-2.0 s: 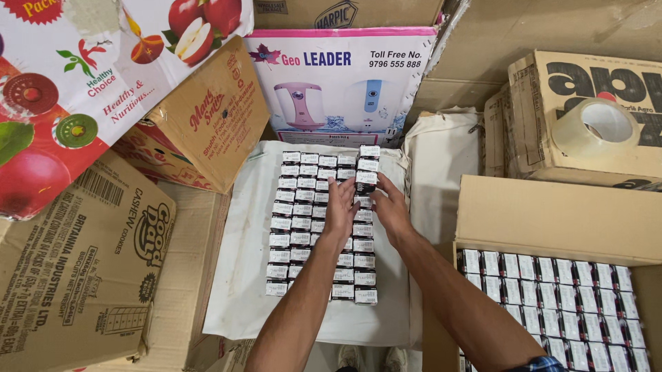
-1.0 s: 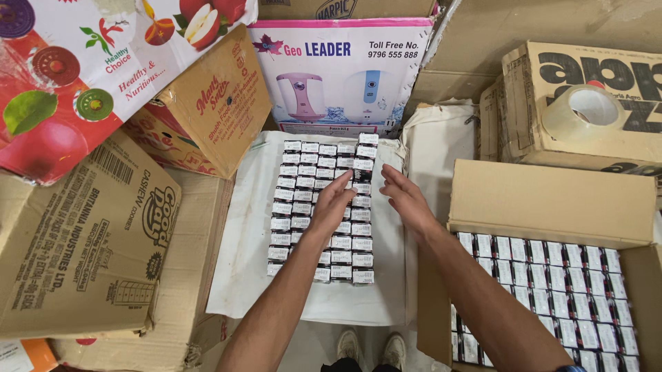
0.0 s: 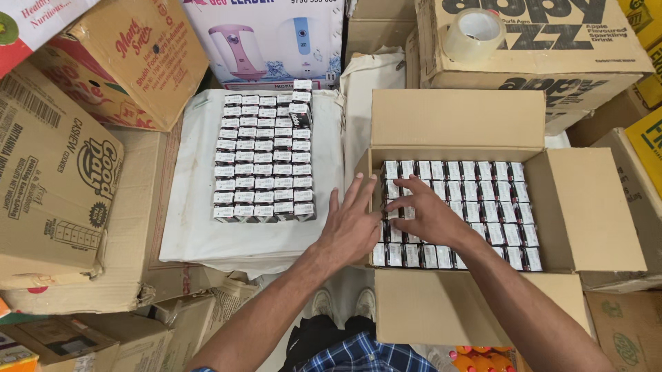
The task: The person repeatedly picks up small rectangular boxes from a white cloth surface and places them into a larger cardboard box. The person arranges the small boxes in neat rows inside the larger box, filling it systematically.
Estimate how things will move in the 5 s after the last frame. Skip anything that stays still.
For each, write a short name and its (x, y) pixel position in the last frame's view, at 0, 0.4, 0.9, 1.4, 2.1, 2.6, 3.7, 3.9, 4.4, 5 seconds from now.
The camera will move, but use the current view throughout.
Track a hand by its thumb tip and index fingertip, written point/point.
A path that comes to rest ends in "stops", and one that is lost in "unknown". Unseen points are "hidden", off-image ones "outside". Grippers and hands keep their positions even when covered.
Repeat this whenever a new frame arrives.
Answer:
small black juice carton with white top: hidden hidden hidden (384, 213) (350, 162) (300, 140) (298, 122) stops
left hand: (378, 229)/(382, 222) (382, 251)/(374, 227) (388, 254)/(372, 221) (388, 240)/(383, 201) (344, 179)/(335, 140) (287, 140)/(289, 135) (263, 108)/(284, 118) (262, 111)/(283, 119) (272, 138)/(272, 118) (337, 216)/(348, 187)
right hand: (394, 223)/(389, 212) (384, 240)/(379, 227) (385, 239)/(380, 217) (388, 229)/(386, 201) (360, 174)/(364, 145) (309, 152)/(309, 130) (305, 136)/(308, 113) (308, 136)/(312, 114) (304, 139)/(307, 111) (372, 195)/(364, 177)

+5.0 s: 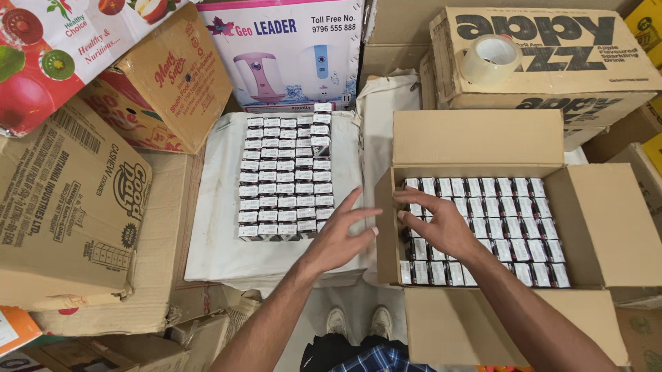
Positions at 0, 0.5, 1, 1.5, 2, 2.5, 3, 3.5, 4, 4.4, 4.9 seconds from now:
small black juice carton with white top: hidden hidden hidden hidden (410, 242) (409, 208) (346, 184) (322, 161) (320, 156) stops
left hand: (372, 236)/(380, 207) (415, 274)/(415, 265) (419, 282)/(407, 271) (416, 275)/(406, 259) (409, 261)/(406, 235) (410, 225)/(409, 199) (344, 194)/(331, 163) (308, 168)/(309, 157) (299, 156)/(308, 151) (299, 156)/(307, 152) (312, 161)/(314, 144)
right hand: (402, 214)/(393, 197) (417, 277)/(414, 266) (416, 280)/(415, 264) (411, 270)/(413, 253) (413, 256)/(413, 233) (404, 223)/(416, 198) (358, 198)/(354, 173) (329, 170)/(328, 152) (328, 165)/(329, 150) (327, 164)/(331, 147) (340, 162)/(338, 146)

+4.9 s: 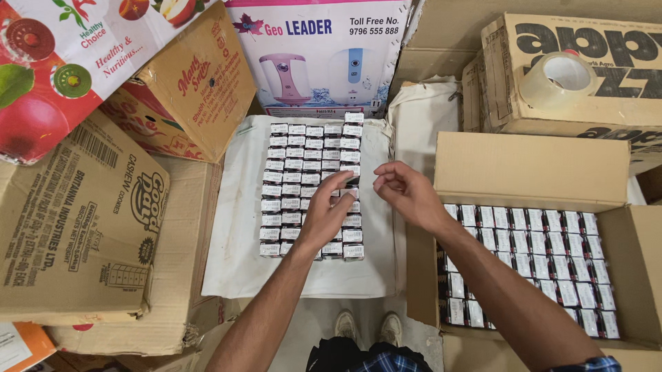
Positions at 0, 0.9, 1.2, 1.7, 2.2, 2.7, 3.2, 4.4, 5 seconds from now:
small black juice carton with white top: (450, 213) (450, 213) (450, 213) (450, 213) (451, 212) (461, 207) (437, 215) (347, 187) (349, 185)
left hand: (350, 192)/(351, 170) (466, 287)/(479, 266) (493, 250)/(476, 231) (480, 207)/(460, 211) (468, 199)/(452, 207) (505, 225)/(456, 198) (448, 237)/(436, 185) (339, 197)/(336, 179) (339, 199)/(334, 177)
right hand: (377, 190)/(375, 172) (484, 267)/(473, 245) (481, 252)/(478, 221) (479, 236)/(474, 209) (484, 226)/(475, 204) (500, 234)/(491, 201) (468, 231)/(469, 208) (353, 197)/(355, 177) (370, 194)/(368, 166)

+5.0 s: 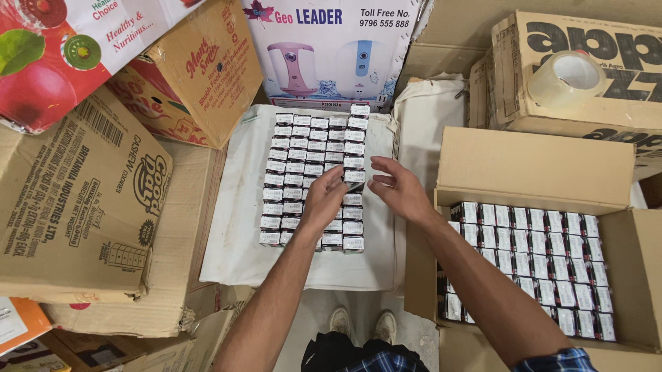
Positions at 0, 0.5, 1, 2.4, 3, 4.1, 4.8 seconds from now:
small black juice carton with white top: (454, 228) (454, 228) (454, 228) (464, 221) (467, 211) (359, 199) (352, 195)
left hand: (346, 189)/(341, 167) (390, 212)/(394, 185) (495, 245)/(479, 218) (487, 220)/(457, 199) (483, 244)/(478, 204) (333, 201)/(348, 203) (318, 197)/(337, 202)
right hand: (377, 186)/(376, 158) (440, 209)/(434, 179) (479, 239)/(471, 217) (466, 233)/(470, 216) (481, 213)/(480, 196) (361, 214)/(355, 187) (361, 205)/(354, 192)

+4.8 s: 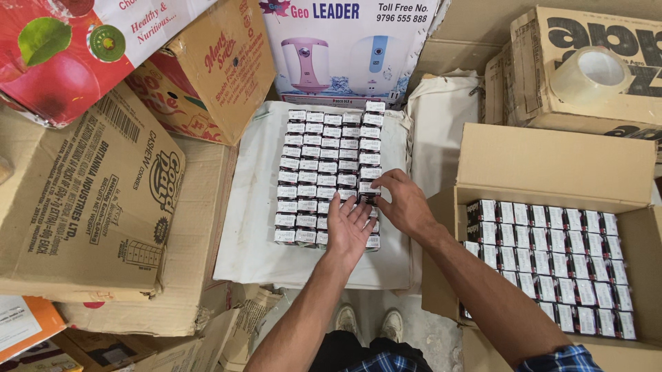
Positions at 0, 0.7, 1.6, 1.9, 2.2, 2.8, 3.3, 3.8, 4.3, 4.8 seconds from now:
small black juice carton with white top: (471, 251) (471, 251) (471, 251) (472, 252) (474, 252) (478, 253) (478, 256) (485, 250) (501, 225) (428, 218)
left hand: (335, 192)/(352, 197) (385, 216)/(389, 205) (525, 251)/(498, 239) (514, 245)/(505, 243) (501, 240)/(500, 243) (515, 241)/(488, 235) (517, 244)/(489, 236) (504, 244)/(481, 233) (519, 280)/(511, 240) (435, 229)/(405, 209)
right hand: (379, 200)/(372, 187) (432, 209)/(425, 188) (496, 267)/(481, 246) (484, 271)/(470, 247) (470, 268)/(474, 258) (473, 265)/(479, 257) (470, 268)/(470, 254) (477, 264)/(479, 238) (517, 244)/(520, 217) (450, 234)/(448, 206)

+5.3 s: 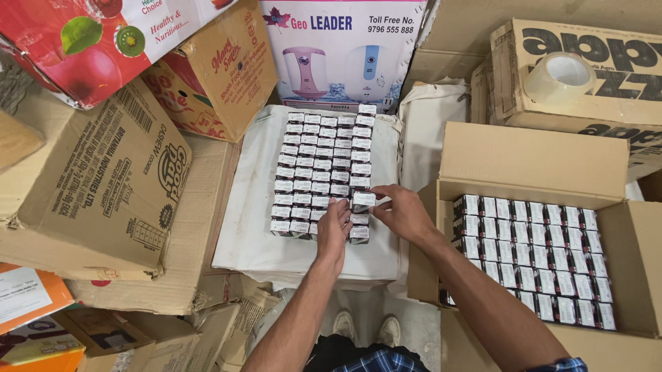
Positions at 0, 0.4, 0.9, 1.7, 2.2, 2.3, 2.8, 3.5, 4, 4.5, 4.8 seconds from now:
small black juice carton with white top: (457, 272) (457, 272) (457, 272) (457, 272) (457, 272) (459, 271) (467, 269) (467, 260) (478, 213) (442, 204) (398, 212)
left hand: (331, 199)/(342, 200) (326, 194)/(344, 201) (328, 191)/(344, 196) (406, 225)/(409, 194) (512, 257)/(490, 226) (513, 255)/(491, 230) (512, 239)/(476, 227) (493, 226)/(466, 223) (491, 233)/(479, 201) (447, 222)/(431, 192) (397, 226)/(388, 199)
right hand: (371, 209)/(371, 190) (366, 208)/(365, 188) (372, 207)/(371, 181) (458, 224)/(454, 191) (478, 263)/(468, 247) (474, 271)/(465, 252) (473, 277)/(464, 264) (468, 273)/(467, 259) (486, 230)/(490, 203) (470, 217)/(466, 193) (418, 228)/(414, 200)

